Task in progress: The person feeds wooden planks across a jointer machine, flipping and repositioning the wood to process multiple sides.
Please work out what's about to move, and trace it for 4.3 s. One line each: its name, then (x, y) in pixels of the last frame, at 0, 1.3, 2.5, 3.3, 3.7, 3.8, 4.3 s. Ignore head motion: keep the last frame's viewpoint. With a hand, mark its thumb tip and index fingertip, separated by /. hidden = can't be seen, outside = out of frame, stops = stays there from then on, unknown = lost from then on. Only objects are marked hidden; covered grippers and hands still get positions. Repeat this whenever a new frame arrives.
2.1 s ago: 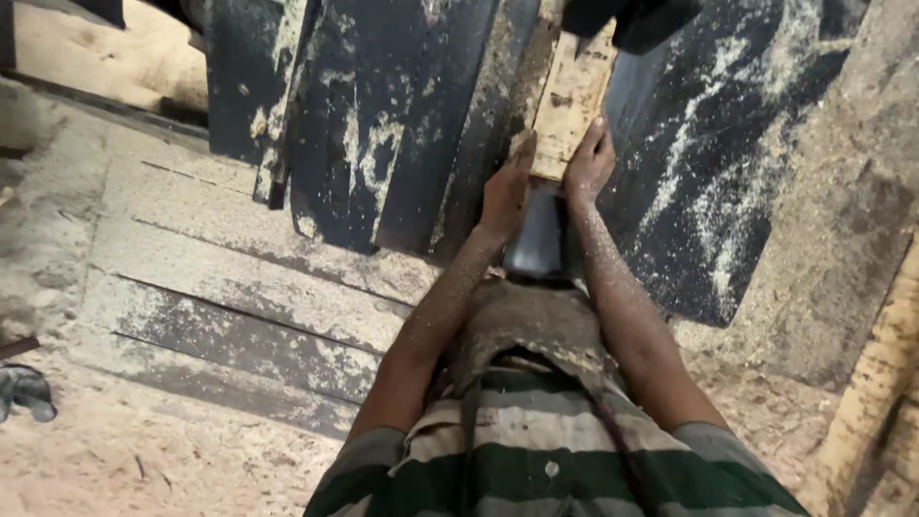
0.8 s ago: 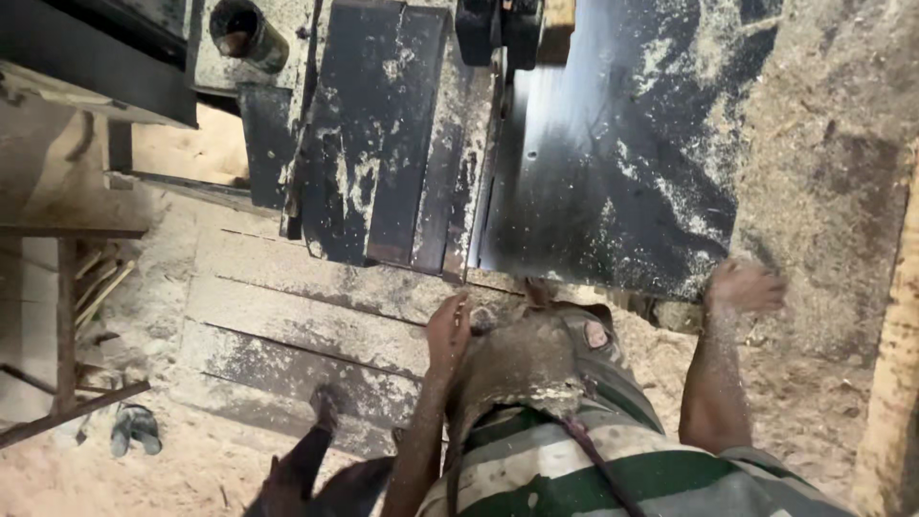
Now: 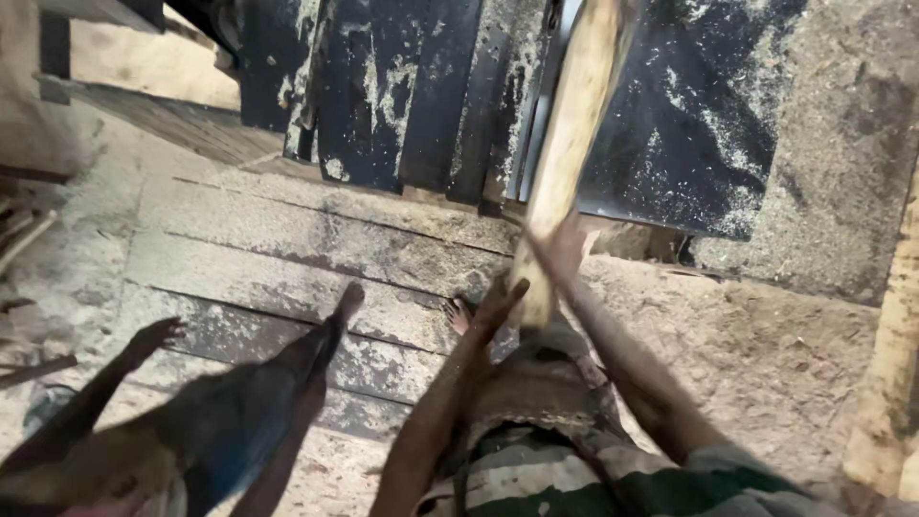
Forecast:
narrow bark-edged wood slab: (569, 158) (551, 85) (590, 36) outside (601, 137) (599, 165) (531, 168)
left hand: (521, 290)/(502, 267) (562, 157)/(513, 87) (552, 100)/(534, 64) (464, 276)/(456, 267) (510, 290)/(503, 275) (523, 298)/(512, 279) (494, 309)/(499, 288)
right hand: (523, 226)/(574, 202) (531, 81)/(568, 67) (621, 10)/(620, 20) (604, 149)/(625, 127) (589, 148)/(626, 121) (577, 175)/(620, 138) (492, 238)/(535, 209)

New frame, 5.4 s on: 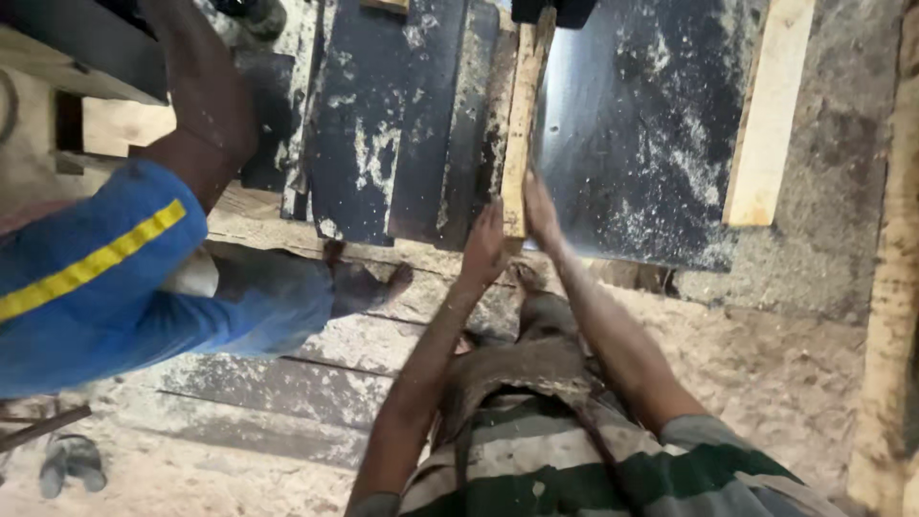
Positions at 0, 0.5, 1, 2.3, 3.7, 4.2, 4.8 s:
narrow bark-edged wood slab: (524, 122) (531, 77) (521, 46) outside stops
pale flat sawn plank: (770, 108) (770, 108) (770, 108) (648, 197) (559, 118) outside outside
long dark spacer bar: (495, 115) (495, 115) hidden (524, 85) (397, 135) (399, 107) (394, 86)
left hand: (521, 225)/(501, 180) (495, 202)/(501, 165) (495, 127)/(502, 95) (473, 236)/(472, 243) (417, 237)/(408, 234) (409, 228)/(403, 229) (409, 220)/(401, 212)
right hand: (518, 162)/(524, 154) (535, 160)/(534, 158) (553, 80)/(539, 79) (624, 325)/(657, 285) (594, 225)/(618, 218) (533, 118)/(547, 98) (444, 220)/(443, 178)

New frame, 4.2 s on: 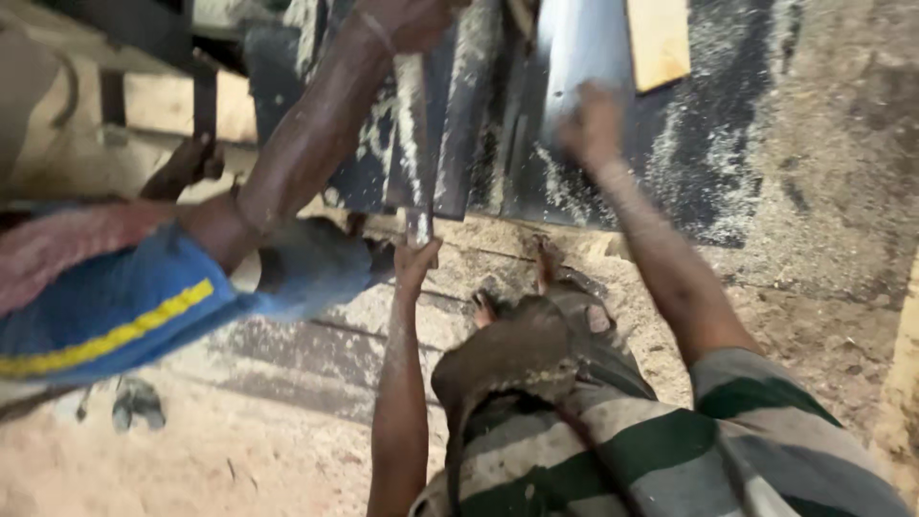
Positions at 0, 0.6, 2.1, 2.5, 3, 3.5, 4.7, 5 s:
long dark spacer bar: (414, 144) (408, 128) (558, 67) stops
thin bark offcut strip: (520, 20) (520, 20) outside outside outside outside hidden hidden
thick pale log with bark patch: hidden hidden hidden outside outside (833, 195) (850, 147) (761, 151)
left hand: (439, 241)/(433, 241) (438, 234)/(430, 225) (535, 190)/(535, 176) (505, 289)/(496, 283) (521, 316)/(511, 314) (503, 303)/(490, 299) (816, 268)/(761, 192) (739, 227)/(676, 203)
right hand: (569, 114)/(584, 91) (475, 231)/(472, 188) (858, 318)/(878, 321) outside (861, 194)/outside (786, 219)/(854, 214) (798, 251)/(741, 245) (810, 238)/(768, 255)

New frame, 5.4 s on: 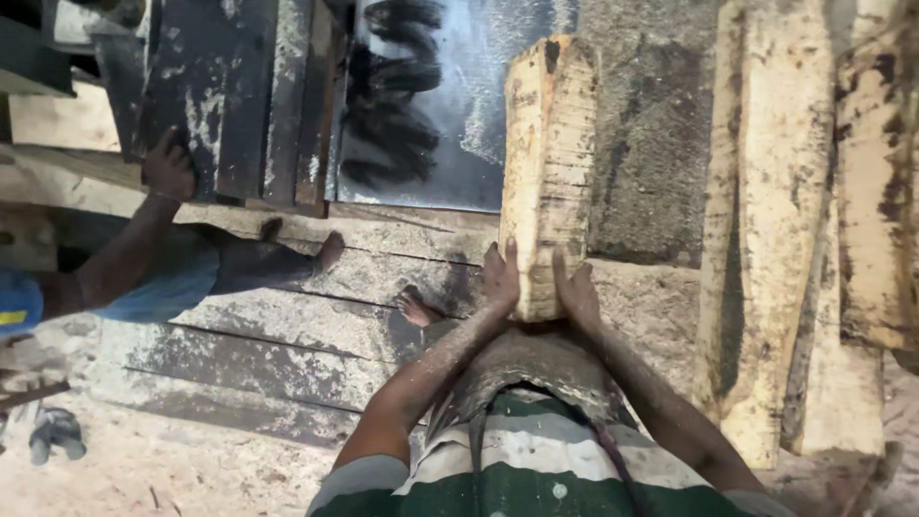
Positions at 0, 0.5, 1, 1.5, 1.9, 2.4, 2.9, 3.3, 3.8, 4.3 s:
thick pale log with bark patch: (549, 175) (469, 176) (486, 202) (434, 200) (425, 170) (423, 133) (429, 88) (427, 86) (413, 71) (426, 55)
left hand: (512, 244)/(505, 247) (407, 257)/(414, 255) (431, 278)/(436, 260) (392, 285)/(373, 254) (383, 236)/(370, 209) (384, 199)/(369, 172) (393, 147)/(377, 120) (401, 133)/(365, 97) (384, 155)/(368, 107) (392, 99)/(373, 59)
right hand: (556, 258)/(583, 266) (502, 253)/(530, 238) (463, 257)/(497, 233) (418, 262)/(454, 239) (409, 214)/(443, 194) (406, 173)/(444, 155) (423, 126)/(462, 111) (425, 101)/(467, 83) (398, 96)/(423, 62) (407, 42)/(435, 11)

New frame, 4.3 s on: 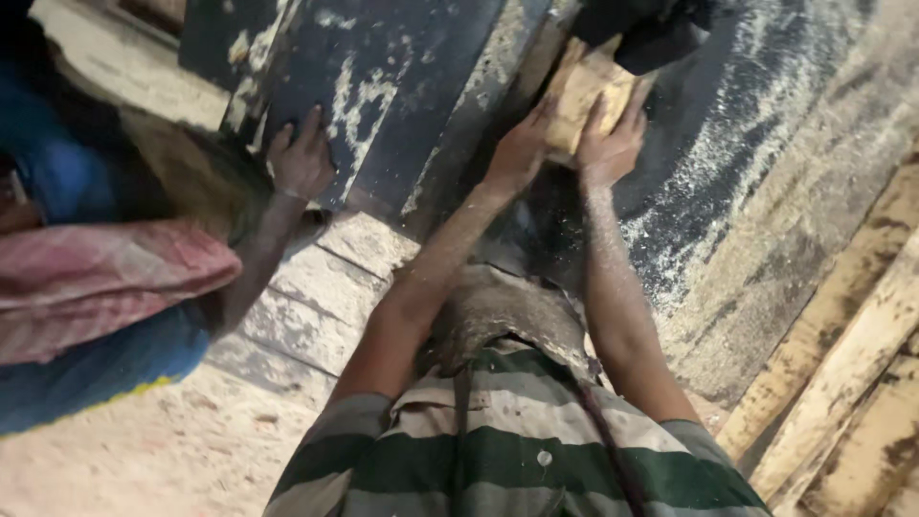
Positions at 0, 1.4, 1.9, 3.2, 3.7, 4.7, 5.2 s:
thick pale log with bark patch: (592, 98) (641, 77) (520, 227) (511, 152) (537, 96) (588, 36) (617, 2)
left hand: (544, 141)/(552, 91) (448, 282)/(459, 255) (431, 338)/(433, 302) (429, 247)/(433, 206) (486, 149)/(491, 109) (400, 241)/(404, 220) (384, 288)/(387, 274)
right hand: (599, 95)/(646, 78) (659, 162)/(689, 158) (498, 246)/(555, 237) (492, 202)/(528, 191) (556, 97)/(586, 91) outside/(657, 12) (611, 136)/(646, 133)

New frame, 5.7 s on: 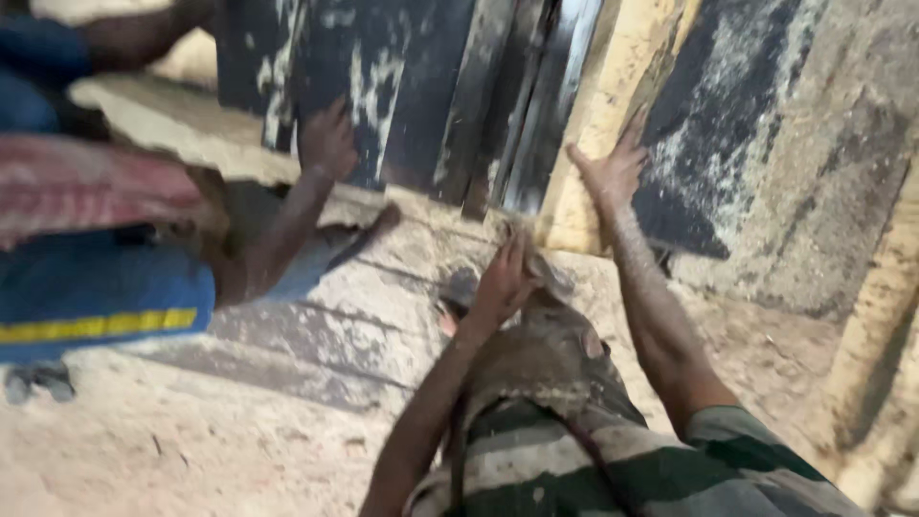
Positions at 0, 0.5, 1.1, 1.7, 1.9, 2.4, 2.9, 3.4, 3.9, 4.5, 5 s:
thick pale log with bark patch: (615, 122) (570, 124) (569, 68) (602, 29) (615, 16) (631, 19) (647, 22) (589, 177) (571, 119) (575, 90) (591, 44)
left hand: (539, 282)/(519, 235) (499, 258)/(496, 223) (515, 179)/(511, 135) (550, 117)/(554, 69) (578, 79)/(579, 35) (552, 144)/(553, 122) (543, 233)/(542, 213) (546, 299)/(552, 272) (519, 242)/(515, 199) (532, 180)/(530, 144) (572, 88)/(572, 45)
right hand: (567, 153)/(648, 119) (512, 168)/(587, 133) (548, 105)/(592, 77) (623, 56)/(640, 42) (646, 21)/(661, 11) outside (682, 64)/(727, 41) (549, 193)/(620, 165) (535, 127)/(606, 96) (587, 143)/(589, 134) (629, 32)/(628, 26)

